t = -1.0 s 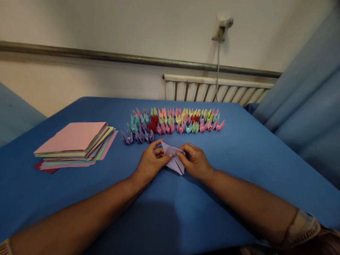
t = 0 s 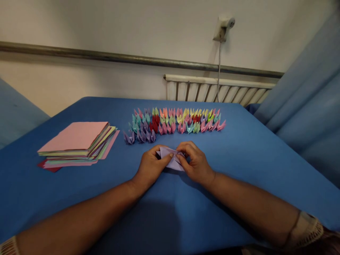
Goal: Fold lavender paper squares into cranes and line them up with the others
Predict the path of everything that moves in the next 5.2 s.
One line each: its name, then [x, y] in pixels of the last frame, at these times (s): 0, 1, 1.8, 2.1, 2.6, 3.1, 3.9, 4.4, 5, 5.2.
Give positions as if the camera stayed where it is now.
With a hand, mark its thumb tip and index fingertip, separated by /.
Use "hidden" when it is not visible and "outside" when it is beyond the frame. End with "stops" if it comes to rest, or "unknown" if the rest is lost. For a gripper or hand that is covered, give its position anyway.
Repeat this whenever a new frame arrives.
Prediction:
folded lavender paper: [172, 157] [175, 159] [176, 160] [176, 155] [177, 151] [177, 157] [176, 155] [176, 156] [177, 160] [179, 159]
left hand: [174, 154]/[172, 152] [175, 155]/[170, 156] [175, 154]/[171, 156] [174, 153]/[168, 148] [170, 150]/[168, 144] [179, 156]/[175, 154] [179, 160]/[175, 153] [177, 163]/[177, 155] [172, 163]/[178, 153] [172, 165]/[181, 158]
right hand: [180, 156]/[176, 153] [179, 154]/[177, 155] [181, 154]/[177, 153] [181, 153]/[179, 148] [184, 145]/[186, 147] [182, 149]/[182, 150] [176, 154]/[179, 154] [179, 150]/[181, 151] [182, 157]/[183, 160] [187, 155]/[187, 153]

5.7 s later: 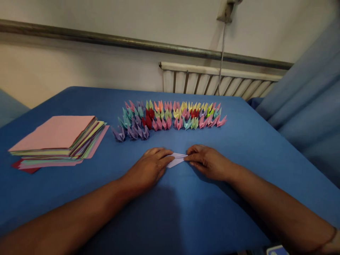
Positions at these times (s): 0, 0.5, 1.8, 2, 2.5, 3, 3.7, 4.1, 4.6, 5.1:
folded lavender paper: [175, 159] [175, 159] [176, 159] [176, 160] [176, 159] [176, 158] [169, 161] [166, 162] [168, 160] [166, 158]
left hand: [167, 166]/[177, 160] [177, 161]/[175, 158] [176, 160]/[174, 161] [176, 160]/[176, 160] [175, 160]/[175, 161] [178, 163]/[177, 160] [160, 166]/[166, 161] [148, 169]/[151, 159] [162, 163]/[160, 162] [164, 154]/[161, 146]
right hand: [192, 164]/[182, 162] [192, 166]/[181, 159] [196, 164]/[187, 160] [191, 164]/[183, 153] [191, 165]/[187, 158] [191, 166]/[185, 157] [182, 171]/[174, 162] [180, 172]/[172, 162] [176, 170]/[173, 164] [173, 172]/[169, 166]

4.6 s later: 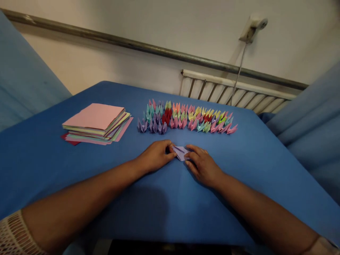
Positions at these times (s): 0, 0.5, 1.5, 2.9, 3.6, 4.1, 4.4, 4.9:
left hand: [176, 154]/[174, 153] [178, 147]/[176, 140] [180, 151]/[178, 143] [184, 157]/[183, 153] [184, 158]/[183, 154] [184, 158]/[182, 154] [183, 155]/[181, 150] [173, 150]/[176, 144]
right hand: [187, 162]/[185, 157] [184, 163]/[181, 158] [186, 143]/[189, 147] [188, 144]/[188, 147] [188, 143]/[190, 150] [193, 141]/[190, 148] [189, 143]/[191, 150] [191, 152]/[193, 154]

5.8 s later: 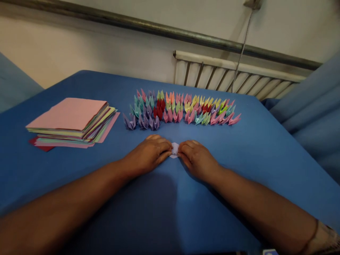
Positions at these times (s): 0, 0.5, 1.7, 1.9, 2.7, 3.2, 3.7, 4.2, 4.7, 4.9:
left hand: [172, 155]/[173, 154] [171, 153]/[171, 154] [174, 148]/[177, 144] [174, 148]/[175, 146] [172, 155]/[175, 152] [173, 152]/[173, 153] [171, 146]/[173, 147] [172, 148]/[172, 148] [174, 149]/[177, 144] [173, 150]/[175, 145]
right hand: [179, 154]/[177, 156] [179, 159]/[173, 155] [180, 163]/[173, 157] [181, 163]/[173, 156] [177, 159]/[174, 156] [178, 152]/[177, 154] [180, 148]/[179, 148] [181, 147]/[181, 147] [179, 150]/[180, 149] [179, 150]/[180, 149]

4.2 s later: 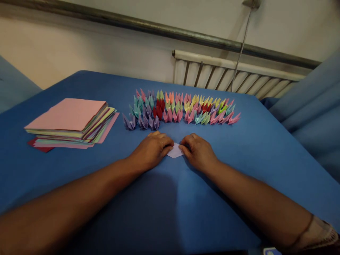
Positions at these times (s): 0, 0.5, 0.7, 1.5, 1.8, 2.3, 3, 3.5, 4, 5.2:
left hand: [172, 148]/[172, 148] [175, 149]/[177, 144] [174, 150]/[175, 145] [174, 152]/[173, 150] [173, 149]/[171, 149] [175, 148]/[174, 147] [173, 156]/[171, 155] [171, 151]/[170, 152] [172, 151]/[171, 153] [173, 149]/[175, 145]
right hand: [181, 147]/[181, 146] [179, 150]/[181, 149] [179, 150]/[180, 149] [179, 153]/[178, 144] [178, 150]/[178, 148] [180, 146]/[179, 147] [180, 155]/[180, 156] [184, 153]/[183, 155] [187, 152]/[187, 154] [181, 160]/[175, 158]

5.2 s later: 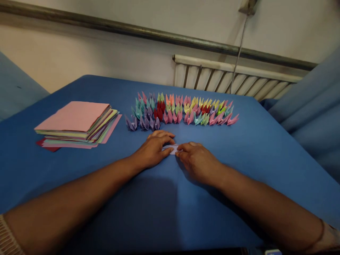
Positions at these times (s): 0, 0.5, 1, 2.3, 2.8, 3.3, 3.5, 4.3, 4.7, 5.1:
left hand: [173, 149]/[176, 145] [170, 150]/[173, 150] [174, 155]/[177, 154] [175, 148]/[173, 151] [173, 148]/[175, 148] [175, 149]/[174, 151] [173, 147]/[173, 148] [176, 150]/[176, 149] [175, 150]/[175, 151] [176, 150]/[178, 146]
right hand: [181, 159]/[176, 158] [181, 163]/[176, 158] [179, 155]/[175, 154] [179, 149]/[179, 152] [180, 148]/[180, 148] [179, 148]/[180, 151] [181, 147]/[180, 147] [179, 150]/[181, 150] [179, 151]/[177, 144] [179, 148]/[180, 149]

